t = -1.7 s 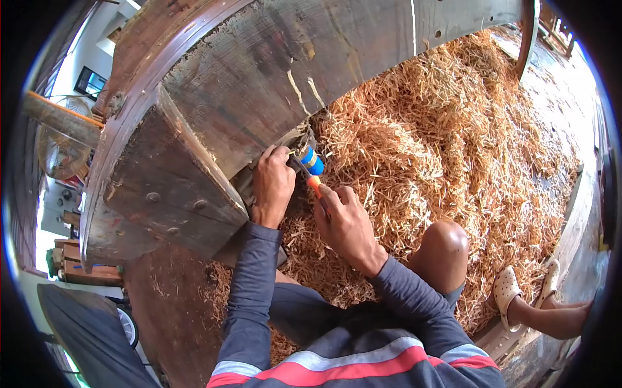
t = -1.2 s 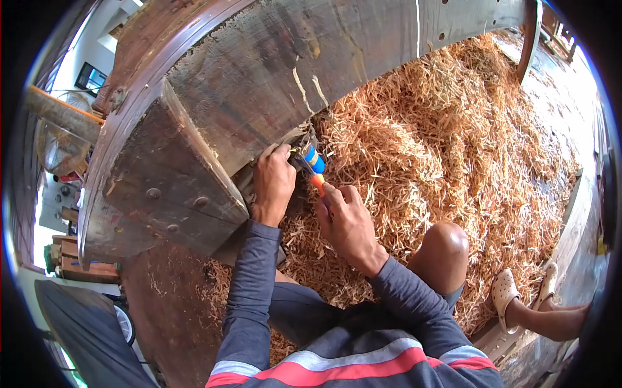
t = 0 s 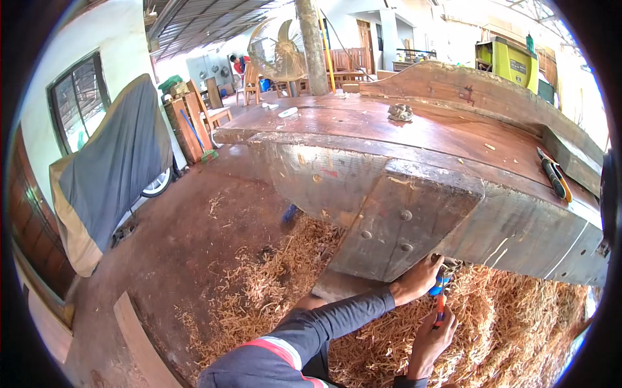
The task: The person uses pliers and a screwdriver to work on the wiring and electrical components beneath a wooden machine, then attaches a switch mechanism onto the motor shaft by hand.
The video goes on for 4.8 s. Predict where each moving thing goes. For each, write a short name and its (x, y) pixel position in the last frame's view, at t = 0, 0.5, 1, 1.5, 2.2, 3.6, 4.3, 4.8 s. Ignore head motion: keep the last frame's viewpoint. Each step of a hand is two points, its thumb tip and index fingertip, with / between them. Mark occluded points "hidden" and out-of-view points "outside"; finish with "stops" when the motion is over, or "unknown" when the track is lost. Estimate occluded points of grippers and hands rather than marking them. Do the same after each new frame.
orange-handled screwdriver: (441, 301) (441, 301) (444, 302) (447, 304) (444, 301) (492, 338) (548, 203) (498, 136)
left hand: (431, 272)/(439, 254) (432, 274)/(440, 253) (436, 273)/(442, 264) (429, 285)/(430, 280) (435, 284)/(439, 286) (385, 275)/(383, 276) (364, 120)/(370, 111) (351, 83)/(347, 78)
right hand: (437, 312)/(447, 306) (436, 315)/(447, 308) (438, 318)/(446, 310) (437, 317)/(451, 308) (438, 318)/(450, 308) (489, 354)/(493, 346) (550, 233)/(558, 217) (497, 143)/(500, 143)

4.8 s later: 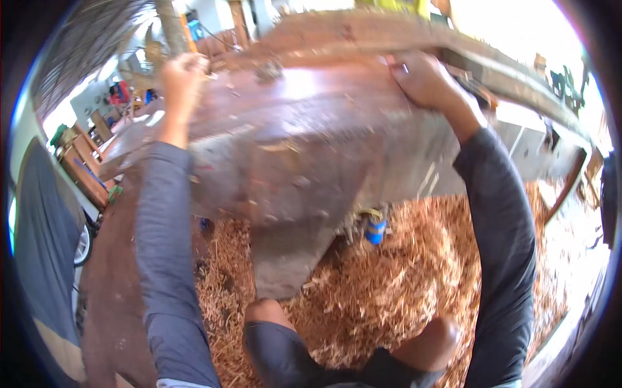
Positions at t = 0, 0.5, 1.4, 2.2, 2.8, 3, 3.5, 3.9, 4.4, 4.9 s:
orange-handled screwdriver: (391, 61) (390, 62) (388, 64) (406, 65) (404, 74) (404, 74) hidden hidden hidden hidden
round metal switch mechanism: (269, 70) (269, 70) (269, 70) (273, 71) (286, 119) (329, 251) (357, 259) (350, 250) (351, 248) (350, 242)
left hand: (204, 59)/(201, 56) (127, 132)/(130, 117) (186, 95)/(183, 81) (276, 77)/(259, 71) (299, 147)/(262, 93) (326, 258)/(301, 234) (360, 274)/(344, 252) (345, 258)/(338, 246) (348, 257)/(341, 246) (345, 252)/(338, 242)
right hand: (392, 70)/(395, 69) (406, 75)/(397, 69) (390, 68)/(403, 54) (396, 72)/(410, 61) (409, 126)/(432, 97) (363, 242)/(362, 209) (361, 265)/(362, 245) (357, 259)/(362, 244) (359, 257)/(362, 243) (357, 253)/(363, 239)

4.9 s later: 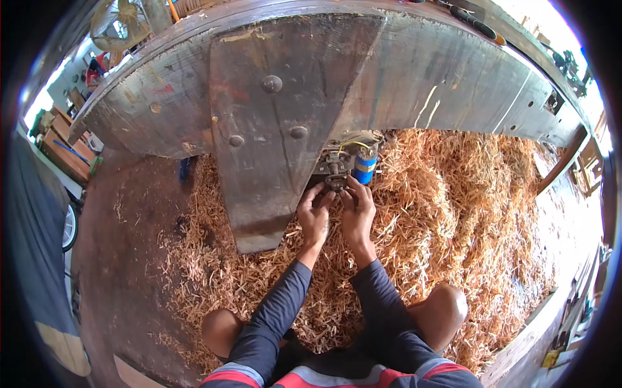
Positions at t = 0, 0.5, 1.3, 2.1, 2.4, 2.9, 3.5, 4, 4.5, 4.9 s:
left hand: (331, 193)/(322, 183) (330, 189)/(321, 177) (328, 184)/(325, 178) (322, 170)/(334, 175) (322, 183)/(319, 175) (322, 179)/(325, 175) (324, 181)/(319, 171) (322, 170)/(331, 176) (325, 177)/(325, 173) (320, 177)/(320, 173)
right hand: (345, 193)/(351, 177) (343, 189)/(347, 181) (342, 186)/(352, 174) (343, 185)/(346, 173) (342, 187)/(346, 173) (343, 178)/(337, 175) (339, 181)/(347, 172) (338, 176)/(345, 176) (340, 175)/(351, 172) (336, 176)/(346, 172)

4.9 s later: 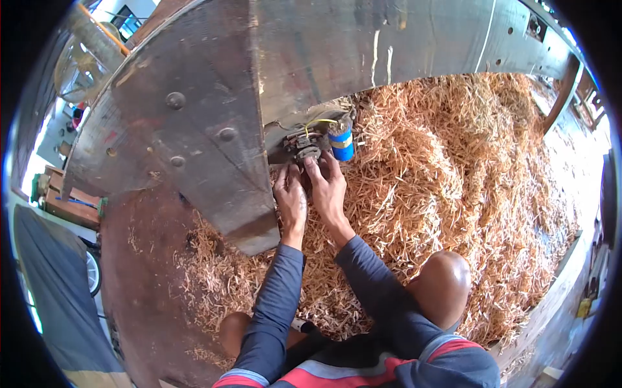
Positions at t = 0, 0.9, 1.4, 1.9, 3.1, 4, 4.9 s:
left hand: (294, 166)/(296, 161) (285, 150)/(306, 144) (278, 150)/(294, 146) (281, 142)/(292, 140) (282, 140)/(293, 138) (279, 145)/(291, 142) (298, 170)/(294, 161)
right hand: (310, 161)/(323, 153) (309, 157)/(320, 147) (305, 153)/(312, 140) (305, 152)/(310, 138) (308, 154)/(309, 141) (311, 169)/(316, 142) (317, 173)/(324, 149)

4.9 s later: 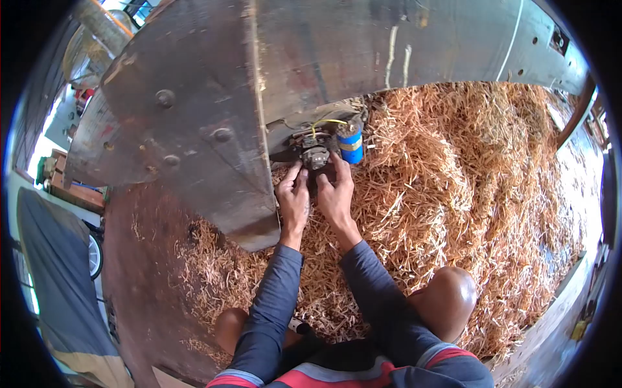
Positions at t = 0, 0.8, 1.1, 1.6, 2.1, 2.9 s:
left hand: (303, 171)/(300, 160) (302, 166)/(299, 155) (306, 166)/(299, 155) (304, 169)/(308, 162) (305, 167)/(298, 156) (319, 165)/(314, 158)

